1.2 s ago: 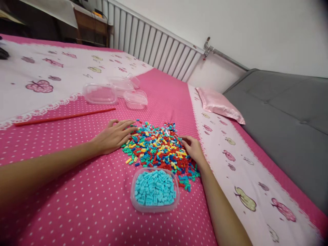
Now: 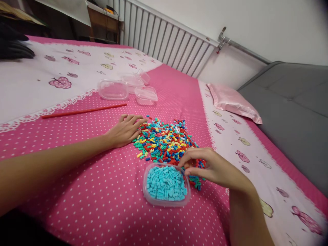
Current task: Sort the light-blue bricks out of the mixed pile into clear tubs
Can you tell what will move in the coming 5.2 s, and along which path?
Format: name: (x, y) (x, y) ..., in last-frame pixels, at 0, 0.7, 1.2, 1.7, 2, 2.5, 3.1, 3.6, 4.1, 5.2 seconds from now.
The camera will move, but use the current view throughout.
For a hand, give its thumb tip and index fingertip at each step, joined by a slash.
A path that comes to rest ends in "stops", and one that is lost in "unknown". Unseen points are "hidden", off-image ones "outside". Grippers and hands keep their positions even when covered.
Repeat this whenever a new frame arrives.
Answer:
left hand: (141, 129)/(147, 122) (141, 129)/(147, 122) (141, 129)/(146, 122) (141, 129)/(146, 123) (141, 129)/(146, 123) (141, 129)/(146, 123) (141, 129)/(145, 122) (186, 121)/(187, 124) (177, 131)/(181, 132) (177, 130)/(183, 121)
right hand: (181, 175)/(179, 172) (193, 147)/(192, 149) unknown

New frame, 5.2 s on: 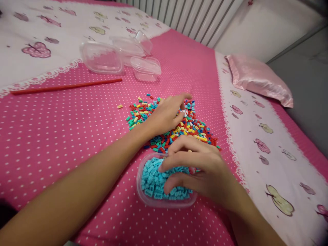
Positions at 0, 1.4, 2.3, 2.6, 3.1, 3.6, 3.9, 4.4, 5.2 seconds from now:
left hand: (182, 112)/(191, 99) (181, 113)/(184, 114) (177, 111)/(181, 112) (175, 110)/(178, 110) (153, 82)/(158, 82) (151, 83)/(155, 83) (150, 83)/(155, 83) (111, 69)/(113, 56) (98, 67)/(94, 54)
right hand: (158, 190)/(163, 175) (198, 122)/(197, 122) (201, 120)/(196, 118) (200, 123)/(195, 116) (199, 122)/(196, 116) (175, 161)/(167, 153) (145, 217)/(135, 161) (141, 233)/(135, 159) (153, 183)/(145, 137)

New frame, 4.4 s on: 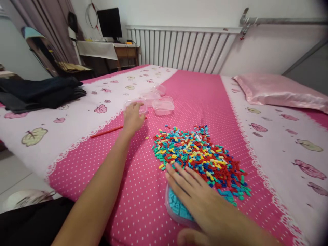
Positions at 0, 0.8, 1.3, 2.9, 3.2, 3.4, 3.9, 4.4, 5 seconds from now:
clear plastic lid: (163, 104) (163, 104) (163, 104) (161, 100) (168, 96) (180, 103) (212, 180) (193, 203) (187, 194)
large empty clear tub: (136, 108) (133, 103) (126, 104) (132, 104) stops
left hand: (143, 114)/(144, 105) (134, 111)/(132, 104) (126, 104)/(125, 100) (186, 106)/(185, 102) (185, 104)/(185, 99) (184, 100)/(185, 97) (205, 159)/(213, 161) (214, 191)/(216, 190) (175, 131)/(176, 136)
right hand: (175, 244)/(165, 178) (180, 196)/(170, 161) (175, 191)/(168, 164) (197, 177)/(186, 147) (209, 161)/(196, 141) (217, 143)/(215, 127) (214, 203)/(205, 141) (243, 243)/(208, 180) (185, 235)/(173, 177)

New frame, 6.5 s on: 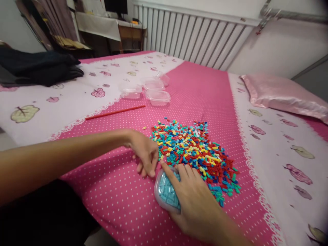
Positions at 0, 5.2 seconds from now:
clear tub full of light-blue bricks: (173, 191) (290, 173)
clear plastic lid: (173, 187) (295, 172)
small clear tub: (158, 98) (180, 219)
left hand: (154, 173)/(151, 171) (159, 244)/(184, 183)
right hand: (169, 201)/(161, 164) (180, 200)/(172, 194)

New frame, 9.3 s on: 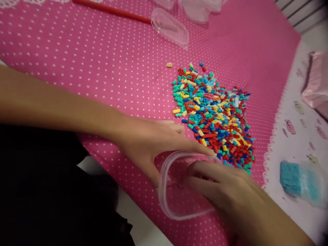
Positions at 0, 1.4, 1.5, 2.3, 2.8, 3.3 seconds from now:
left hand: (169, 208)/(216, 169) (171, 193)/(216, 161) (173, 190)/(216, 160) (176, 194)/(217, 163) (168, 180)/(210, 162) (171, 195)/(215, 162)
right hand: (197, 178)/(184, 193) (190, 177)/(181, 184) (192, 177)/(182, 187) (183, 177)/(175, 181) (185, 173)/(177, 189) (185, 173)/(176, 180)

